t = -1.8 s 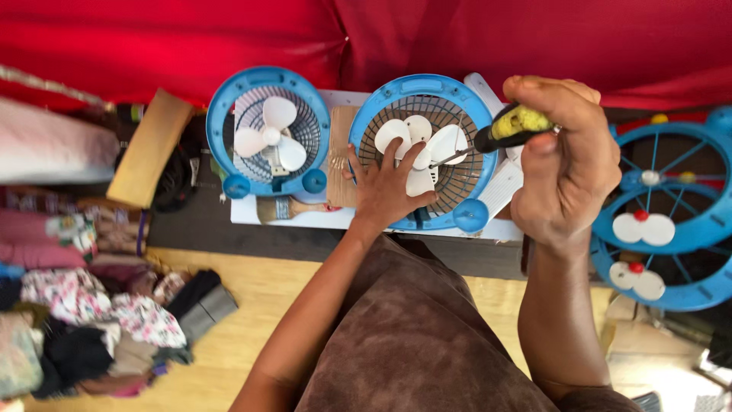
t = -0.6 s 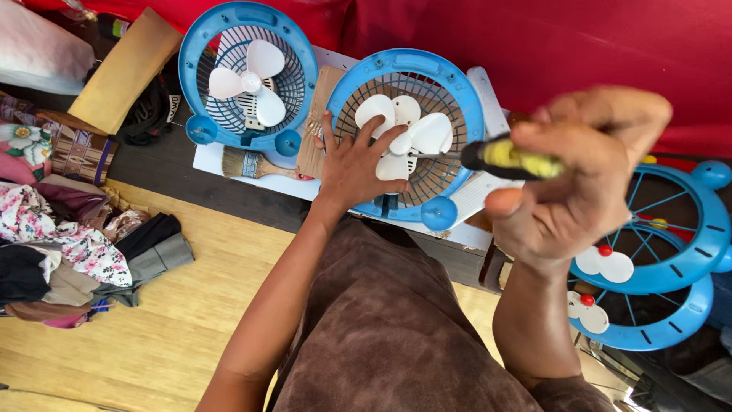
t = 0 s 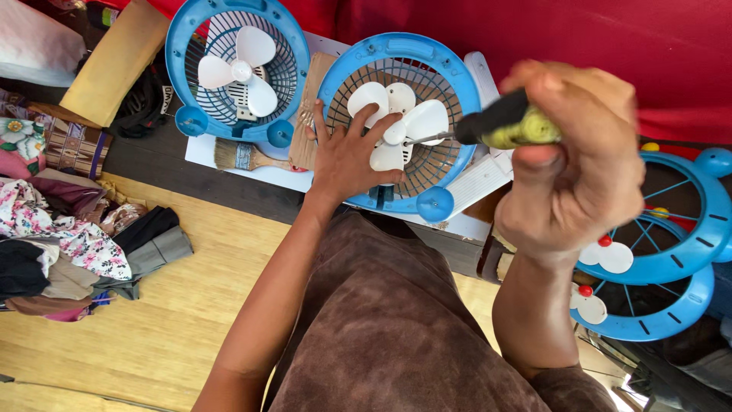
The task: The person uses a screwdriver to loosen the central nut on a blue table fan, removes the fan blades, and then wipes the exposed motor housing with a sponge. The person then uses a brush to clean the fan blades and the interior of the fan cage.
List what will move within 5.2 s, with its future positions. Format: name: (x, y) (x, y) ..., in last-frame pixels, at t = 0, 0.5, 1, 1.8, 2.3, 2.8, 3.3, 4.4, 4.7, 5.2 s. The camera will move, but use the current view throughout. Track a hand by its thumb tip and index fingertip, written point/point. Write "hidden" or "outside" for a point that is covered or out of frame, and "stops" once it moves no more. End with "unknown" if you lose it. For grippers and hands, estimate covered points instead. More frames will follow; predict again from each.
black and yellow screwdriver: (486, 126) (478, 137) (490, 138) (481, 132) (481, 150) (491, 149) (506, 142) (504, 112) (505, 118) (506, 124)
left hand: (404, 182)/(398, 117) (404, 182)/(398, 117) (403, 182)/(398, 119) (402, 182)/(397, 118) (402, 183)/(397, 119) (402, 183)/(397, 118) (404, 182)/(398, 118) (393, 177)/(413, 119) stops
right hand: (498, 148)/(533, 90) (485, 177)/(509, 113) (510, 181)/(540, 115) (491, 171)/(532, 112) (522, 196)/(526, 150) (500, 196)/(545, 164) (545, 193)/(583, 148) (559, 138)/(570, 107) (539, 150)/(567, 105) (536, 152)/(576, 120)

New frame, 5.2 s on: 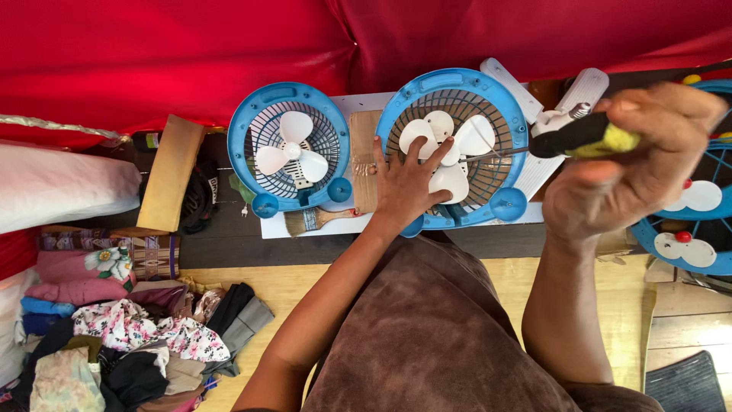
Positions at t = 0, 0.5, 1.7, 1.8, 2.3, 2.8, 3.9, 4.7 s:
black and yellow screwdriver: (557, 142) (576, 141) (566, 148) (566, 149) (568, 138) (566, 143) (565, 137) (571, 135)
right hand: (598, 162)/(627, 119) (624, 142)/(659, 101) (615, 179)/(633, 125) (585, 171)/(633, 124) (618, 144)/(649, 121) (587, 161)/(649, 126) (592, 144)/(654, 98) (601, 150)/(662, 98)

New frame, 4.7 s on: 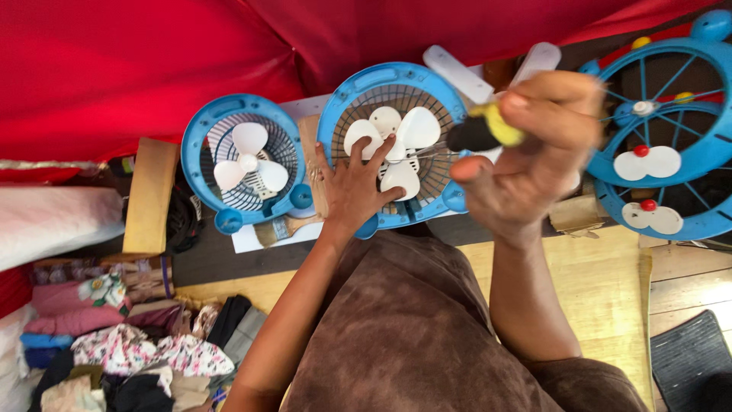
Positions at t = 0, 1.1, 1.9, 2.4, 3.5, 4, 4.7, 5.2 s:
black and yellow screwdriver: (471, 134) (474, 141) (565, 114) (363, 106) (318, 117) stops
left hand: (403, 195)/(392, 140) (403, 195)/(392, 140) (396, 182)/(385, 140) (346, 182)/(356, 175) (342, 172)/(338, 176) (319, 162)/(315, 155) (345, 167)/(319, 126) (343, 164)/(316, 124)
right hand: (467, 159)/(515, 100) (466, 165)/(512, 116) (671, 86)/(675, 5) (353, 48)/(358, 14) (414, 149)/(420, 138) (379, 182)/(401, 121) (382, 177)/(396, 125) (383, 175)/(399, 129)

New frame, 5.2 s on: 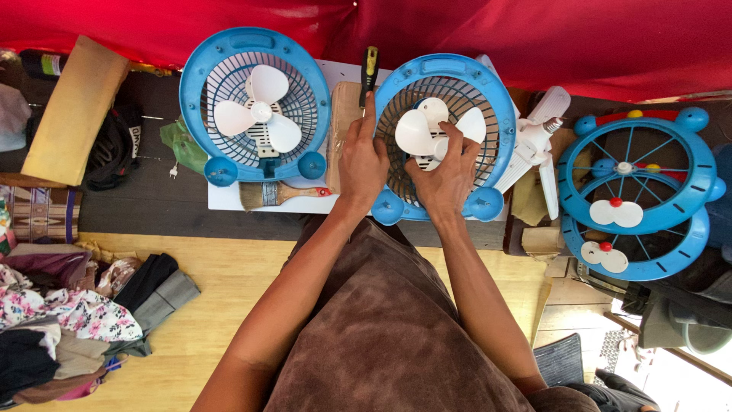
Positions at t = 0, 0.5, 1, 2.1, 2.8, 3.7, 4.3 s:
white fan blades with motor assembly: (437, 140) (447, 138) (461, 139) (459, 138) (468, 140) (469, 139) (476, 139)
left hand: (375, 142)/(366, 92) (378, 143)/(370, 92) (383, 138)/(377, 89) (436, 185)/(428, 106) (438, 195)/(455, 114) (438, 192)/(465, 118) (435, 194)/(470, 121)
right hand: (411, 163)/(445, 123) (421, 161)/(456, 121) (441, 154)/(473, 119) (457, 150)/(473, 118) (464, 152)/(461, 127) (471, 148)/(454, 140) (473, 149)/(484, 126)

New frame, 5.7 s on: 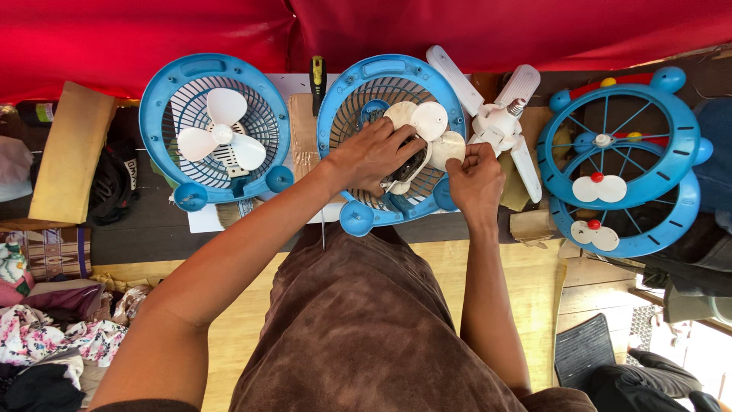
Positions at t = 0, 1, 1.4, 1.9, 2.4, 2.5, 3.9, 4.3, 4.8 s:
white fan blades with motor assembly: (421, 144) (413, 144) (413, 144) (414, 141) (399, 141) stops
yellow sponge: (515, 187) (515, 187) (515, 187) (515, 187) (515, 187) (515, 187) (506, 189) (496, 196) (473, 218)
left hand: (373, 197)/(421, 140) (392, 182)/(372, 123) (389, 161)/(362, 116) (399, 167)/(387, 136) (437, 185)/(433, 158) (456, 191)/(452, 167) (461, 191)/(486, 145) (458, 193)/(486, 146) (452, 190)/(481, 151)
right hand: (451, 162)/(462, 157) (449, 162)/(463, 149) (450, 154)/(475, 138) (447, 172)/(453, 167) (466, 190)/(472, 190) (475, 191)/(482, 193) (492, 205)/(518, 204) (490, 218)/(527, 201) (486, 231)/(509, 205)

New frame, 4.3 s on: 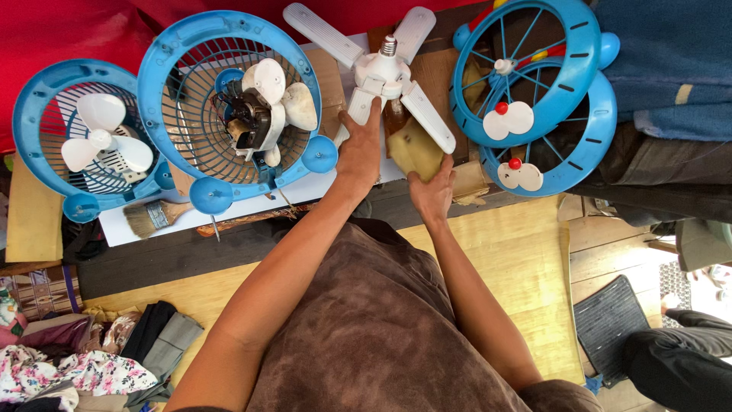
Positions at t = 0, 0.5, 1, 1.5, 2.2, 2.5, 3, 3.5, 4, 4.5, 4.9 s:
white fan blades with motor assembly: (265, 114) (265, 114) (265, 114) (265, 114) (265, 112) (287, 110) (293, 109) (280, 114) stops
yellow sponge: (416, 150) (400, 179) (421, 171) (419, 115) (336, 93) (311, 101) (314, 76) (243, 88) (233, 88) (232, 80) (235, 101)
white four-wing LED bulb: (382, 74) (385, 79) (386, 77) (362, 63) stops
left hand: (364, 154)/(373, 97) (361, 153)/(375, 104) (363, 155)/(378, 104) (390, 139)/(360, 105) (261, 151)/(215, 109) (273, 155)/(233, 96) (274, 153)/(235, 96) (272, 152)/(224, 91) (272, 151)/(214, 92) (272, 153)/(217, 95) (275, 152)/(219, 95)
right hand: (413, 174)/(451, 148) (411, 189)/(439, 156) (447, 185)/(432, 167) (446, 155)/(434, 115) (330, 132)/(347, 79) (305, 134)/(325, 88) (303, 108)/(324, 68) (257, 122)/(243, 81) (257, 123)/(226, 81) (249, 122)/(236, 72) (256, 133)/(237, 88)

